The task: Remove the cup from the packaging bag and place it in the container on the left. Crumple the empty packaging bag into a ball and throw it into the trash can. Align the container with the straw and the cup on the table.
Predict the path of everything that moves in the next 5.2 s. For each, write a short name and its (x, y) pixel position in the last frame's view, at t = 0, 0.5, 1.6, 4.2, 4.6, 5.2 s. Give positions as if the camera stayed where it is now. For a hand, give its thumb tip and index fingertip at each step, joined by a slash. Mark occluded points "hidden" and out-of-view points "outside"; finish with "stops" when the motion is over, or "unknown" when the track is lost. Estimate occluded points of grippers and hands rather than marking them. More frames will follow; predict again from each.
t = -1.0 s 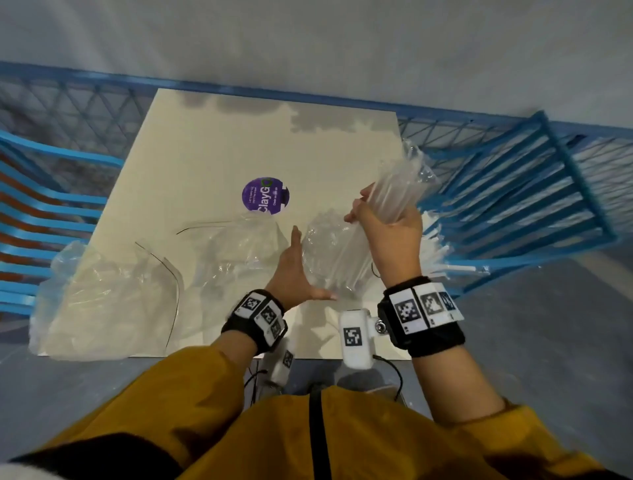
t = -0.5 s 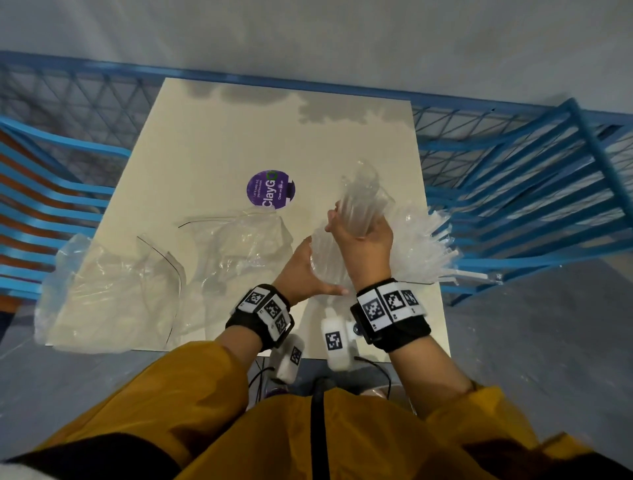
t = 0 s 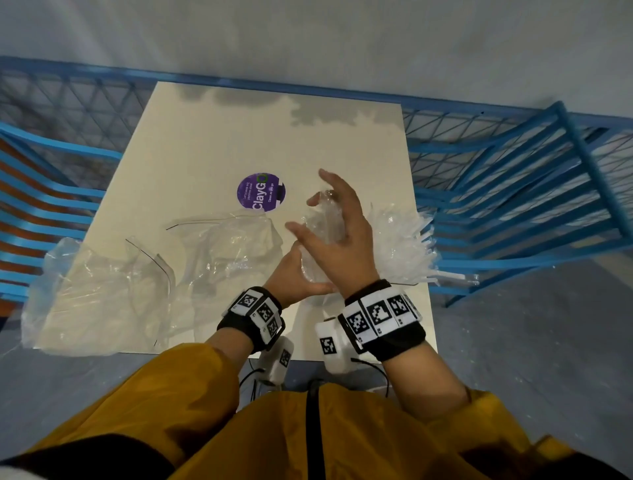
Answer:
bundle of clear wrapped straws: (325, 226) (320, 253) (336, 256) stops
clear zip bag with bluish tint: (97, 299) (97, 299) (145, 296) hidden (405, 427) hidden
clear crinkled packaging bag: (224, 265) (224, 265) (228, 236) hidden (410, 425) hidden
left hand: (342, 279)/(321, 235) (335, 268)/(318, 257) (102, 333)/(110, 294) unknown
right hand: (288, 226)/(319, 174) (303, 261)/(310, 242) (234, 252)/(234, 223) unknown

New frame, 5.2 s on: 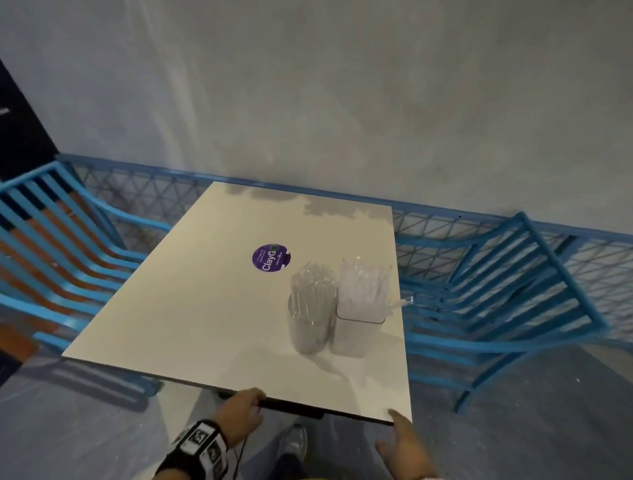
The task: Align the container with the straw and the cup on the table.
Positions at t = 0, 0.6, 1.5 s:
bundle of clear wrapped straws: (313, 294) (321, 259) (335, 183)
round clear container: (310, 329) (319, 293) (333, 216)
square container of white straws: (360, 312) (365, 286) (376, 203)

